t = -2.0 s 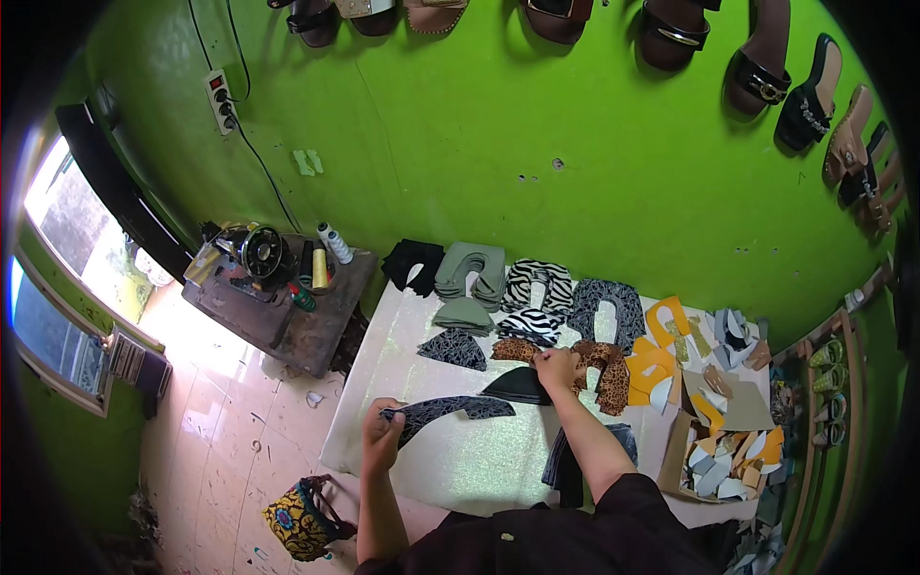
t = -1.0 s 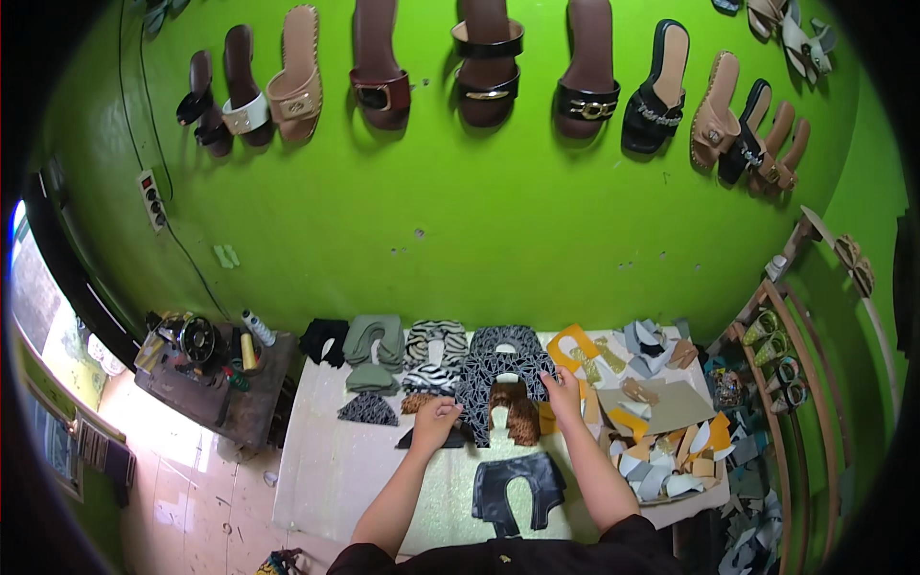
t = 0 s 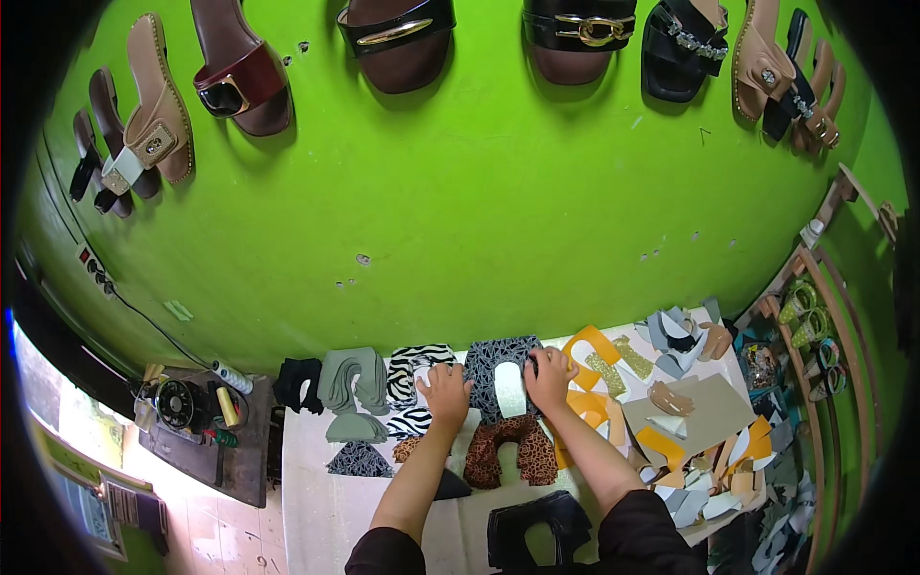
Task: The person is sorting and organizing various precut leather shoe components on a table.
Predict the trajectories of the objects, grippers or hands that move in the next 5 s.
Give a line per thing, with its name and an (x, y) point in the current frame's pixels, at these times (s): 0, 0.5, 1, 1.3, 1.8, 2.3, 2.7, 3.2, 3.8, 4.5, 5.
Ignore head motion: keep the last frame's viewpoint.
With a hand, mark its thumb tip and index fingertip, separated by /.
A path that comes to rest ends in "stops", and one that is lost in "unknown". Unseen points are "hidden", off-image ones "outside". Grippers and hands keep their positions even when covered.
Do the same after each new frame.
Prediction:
black leather upper piece: hidden (685, 354) (685, 354) (685, 354) (685, 354) (674, 344) (661, 346) (707, 395) (709, 492) (611, 560) outside
small zebra-print leather piece: hidden hidden hidden hidden hidden hidden (659, 320) (705, 346) hidden hidden (627, 389)
light grey curved leather piece: (664, 332) (664, 332) (664, 332) (664, 332) (664, 332) (664, 332) (665, 359) (694, 417) (694, 417) (694, 417) hidden
left hand: (470, 381)/(462, 378) (501, 445)/(481, 418) (498, 454)/(481, 432) (512, 453)/(478, 424) (565, 474)/(557, 449) (635, 494)/(635, 471) (631, 492)/(630, 470) (643, 480)/(643, 463) (697, 495)/(688, 489) (584, 558)/(595, 546) outside
right hand: (533, 363)/(537, 352) (517, 443)/(520, 419) (515, 445)/(518, 426) (519, 452)/(527, 414) (626, 422)/(626, 411) (666, 350)/(676, 330) (658, 355)/(662, 346) (707, 390)/(701, 377) (711, 486)/(705, 470) (644, 422)/(645, 409) (648, 392)/(645, 385)

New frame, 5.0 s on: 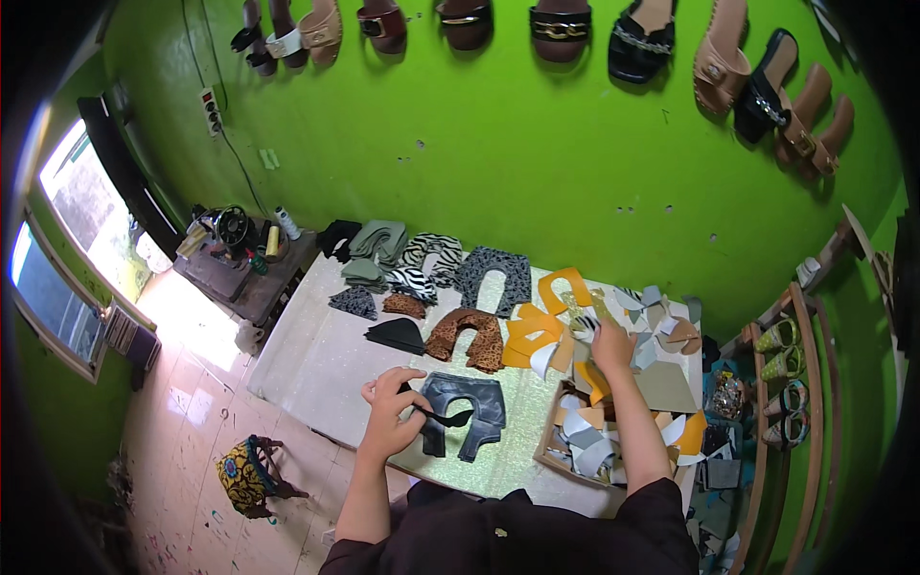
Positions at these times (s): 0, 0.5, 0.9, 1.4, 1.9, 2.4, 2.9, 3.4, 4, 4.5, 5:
black leather upper piece: (446, 418) (351, 396) (302, 365) (309, 329) (305, 285) (325, 237) (340, 233) stops
small zebra-print leather piece: (585, 325) (425, 287) (426, 286) (416, 284) stops
left hand: (419, 418)/(425, 413) (349, 404)/(351, 397) (308, 380)/(307, 372) (299, 334)/(304, 328) (283, 295)/(281, 291) (312, 252)/(315, 233) (327, 239)/(334, 223) (338, 241)/(337, 228) (395, 339)/(397, 327) (486, 368)/(492, 352) (488, 390)/(492, 378)
right hand: (601, 333)/(601, 328) (438, 288)/(443, 289) (434, 289)/(442, 285) (333, 333)/(325, 314) (339, 273)/(337, 270) (342, 263)/(345, 239) (352, 247)/(355, 231) (344, 243)/(354, 231) (443, 295)/(453, 278) (606, 327)/(607, 326) (622, 313)/(643, 310)

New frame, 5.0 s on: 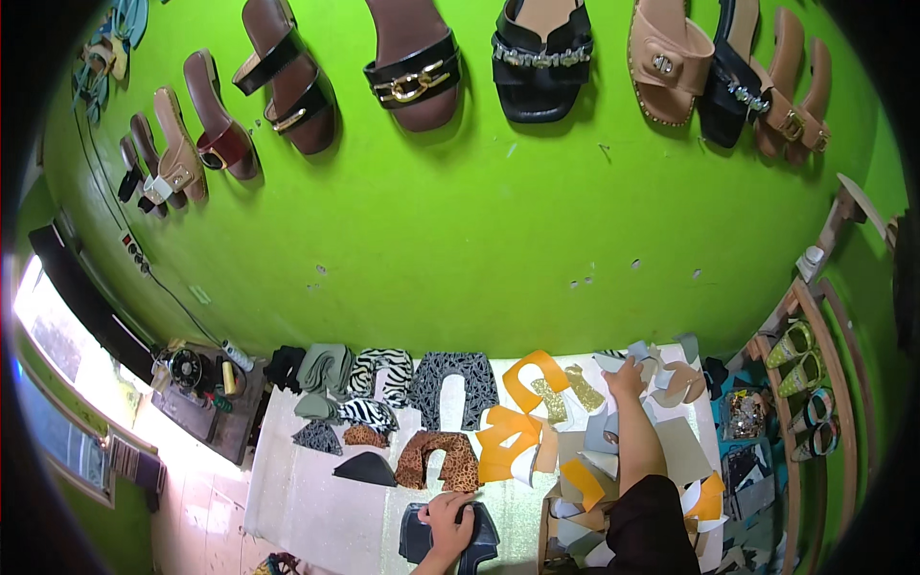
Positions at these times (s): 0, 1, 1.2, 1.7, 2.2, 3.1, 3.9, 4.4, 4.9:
small zebra-print leather piece: (611, 355) (597, 381) (612, 390) (686, 444) (642, 523) (498, 533) (513, 570) (499, 573) (418, 552)
small zebra-print leather piece: hidden hidden hidden (691, 441) (656, 534) (561, 535) (517, 566) (502, 571) (425, 550)
small olive-green leather piece: hidden hidden hidden (641, 438) (610, 488) (540, 570) (529, 560) (537, 566) (543, 554)
left hand: (470, 509)/(471, 498) (454, 501)/(456, 496) (482, 494)/(484, 490) (595, 472)/(597, 450) (572, 545)/(584, 538) (495, 531)/(494, 537) (512, 573)/(516, 557) (488, 563)/(483, 558) (430, 561)/(408, 533)
right hand: (606, 372)/(630, 360) (605, 392)/(613, 381) (610, 404)/(616, 389) (658, 453)/(673, 442) (637, 531)/(642, 524) (562, 553)/(560, 550) outside/(531, 571) (533, 574)/(545, 554) (546, 559)/(555, 549)

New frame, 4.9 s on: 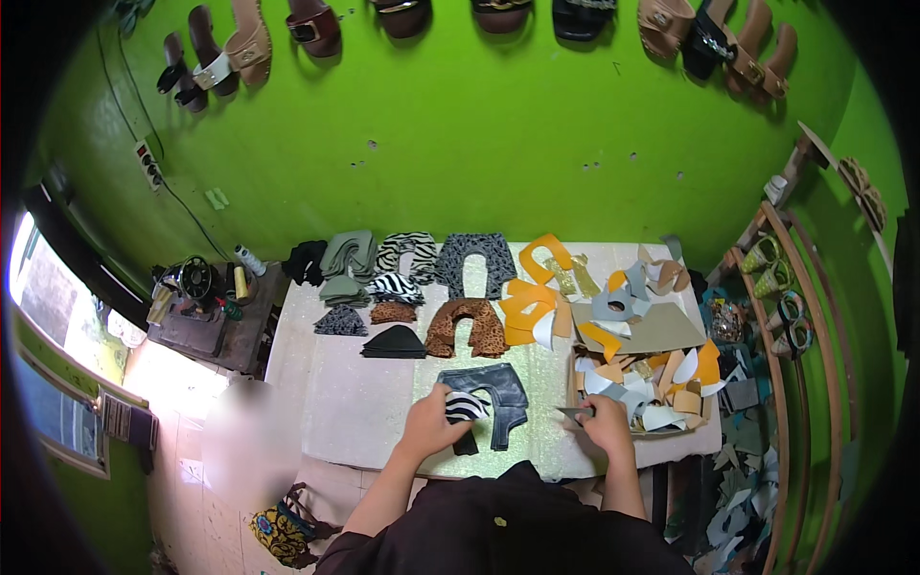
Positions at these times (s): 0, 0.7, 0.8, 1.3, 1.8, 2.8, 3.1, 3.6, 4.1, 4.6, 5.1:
small zebra-print leather piece: (464, 407) (357, 290) (394, 287) (411, 289) (417, 295) (397, 288) stops
small zebra-print leather piece: (467, 410) (358, 292) (396, 289) (413, 292) (419, 298) hidden hidden hidden hidden hidden hidden
small olive-green leather piece: (572, 414) (467, 408) (462, 408) (445, 407) (440, 406) (380, 348) (352, 287) (351, 291) stops
left hand: (473, 421)/(449, 394) (358, 303)/(350, 284) (385, 301)/(380, 279) (408, 305)/(406, 274) (415, 313)/(424, 277) (377, 358)/(382, 351) (343, 291)/(342, 290) (345, 295)/(340, 279) (364, 310)/(361, 293) (525, 408)/(530, 392) (571, 434)/(568, 423)
right hand: (576, 419)/(582, 409) (465, 415)/(473, 413) (462, 415)/(469, 413) (446, 413)/(453, 412) (440, 412)/(448, 410) (388, 358)/(392, 352) (386, 358)/(388, 350) (419, 373)/(421, 364) (454, 391)/(459, 381) (606, 405)/(615, 394) (618, 390)/(622, 372)

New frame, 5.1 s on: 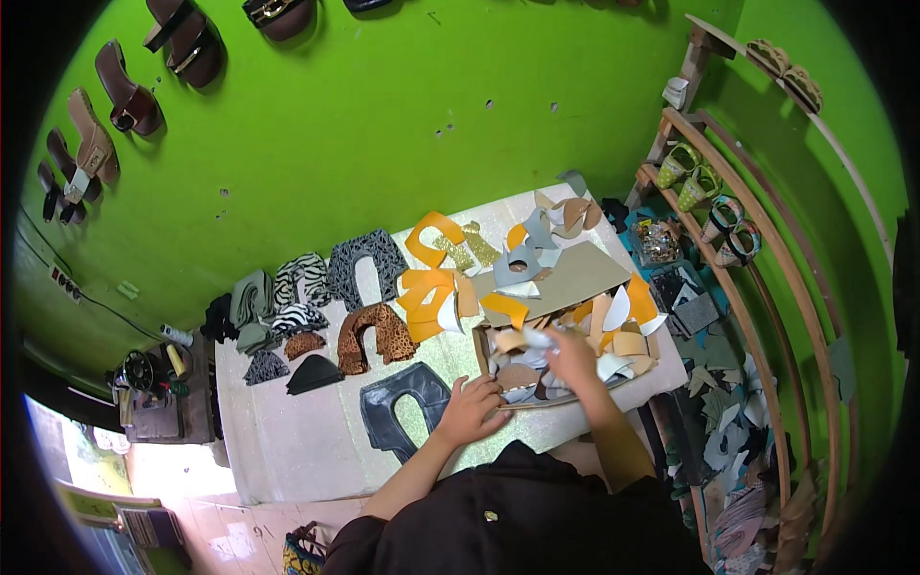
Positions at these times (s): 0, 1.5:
yellow leather piece with white backing: (506, 306) (526, 296)
left hand: (507, 416)/(501, 405) (464, 362)/(460, 351)
right hand: (547, 354)/(546, 334) (530, 308)/(532, 292)

